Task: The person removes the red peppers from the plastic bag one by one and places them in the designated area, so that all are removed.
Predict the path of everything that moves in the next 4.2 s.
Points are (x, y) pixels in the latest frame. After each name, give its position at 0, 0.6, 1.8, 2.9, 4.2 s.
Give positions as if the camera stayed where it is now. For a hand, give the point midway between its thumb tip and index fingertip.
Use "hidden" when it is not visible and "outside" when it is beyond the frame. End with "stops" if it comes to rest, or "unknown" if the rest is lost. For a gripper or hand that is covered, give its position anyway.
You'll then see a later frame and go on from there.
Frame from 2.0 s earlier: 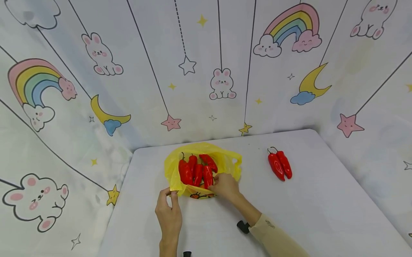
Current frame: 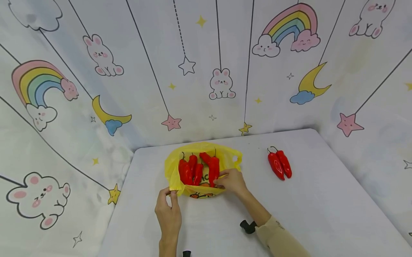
red pepper: (214, 171) (218, 172) (234, 169) (253, 167) (268, 167)
right hand: (217, 180) (220, 181) (238, 176) (257, 175) (272, 176)

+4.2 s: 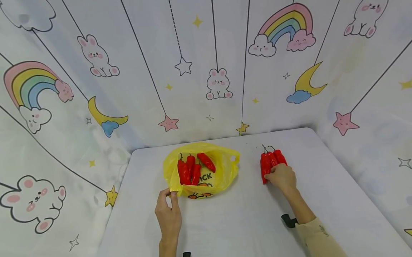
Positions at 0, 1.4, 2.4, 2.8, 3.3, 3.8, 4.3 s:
right hand: (270, 176) (274, 167) (241, 158) (224, 162) (210, 170) (198, 173) (192, 177)

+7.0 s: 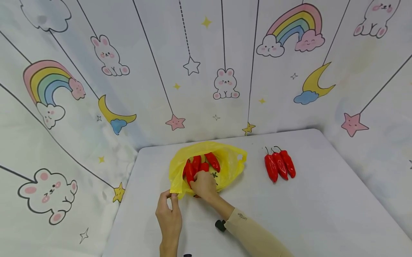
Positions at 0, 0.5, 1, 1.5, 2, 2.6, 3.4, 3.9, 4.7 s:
red pepper: (190, 173) (191, 173) (194, 171) (195, 170) (198, 169) (201, 169) (209, 171) (220, 171) (232, 169)
right hand: (194, 185) (196, 182) (197, 179) (199, 177) (201, 174) (206, 174) (214, 177) (224, 178) (236, 176)

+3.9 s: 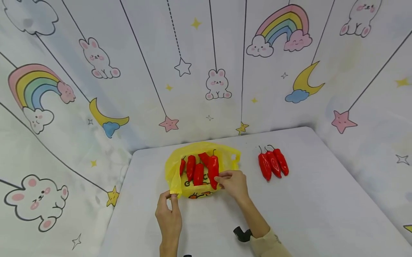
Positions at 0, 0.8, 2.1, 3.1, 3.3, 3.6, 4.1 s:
red pepper: (213, 171) (225, 169) (237, 172) (252, 167) (254, 167) stops
right hand: (218, 178) (230, 175) (242, 178) (257, 173) (259, 172) (261, 173) (262, 170)

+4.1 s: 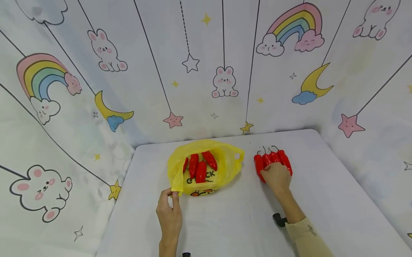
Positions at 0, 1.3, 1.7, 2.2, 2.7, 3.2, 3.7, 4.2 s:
right hand: (266, 171) (245, 159) (231, 161) (213, 170) (208, 173) (204, 176) stops

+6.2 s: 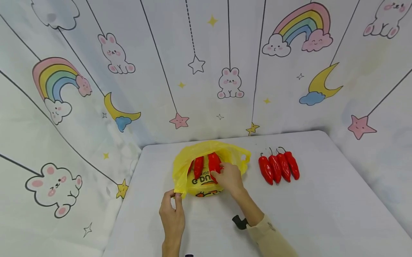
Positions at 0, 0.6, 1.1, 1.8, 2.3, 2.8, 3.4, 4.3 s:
red pepper: (214, 168) (220, 169) (225, 170) (233, 173) (240, 174) (250, 175) (262, 176) (276, 182)
right hand: (217, 170) (222, 171) (227, 173) (237, 176) (244, 177) (255, 178) (267, 180) (283, 187)

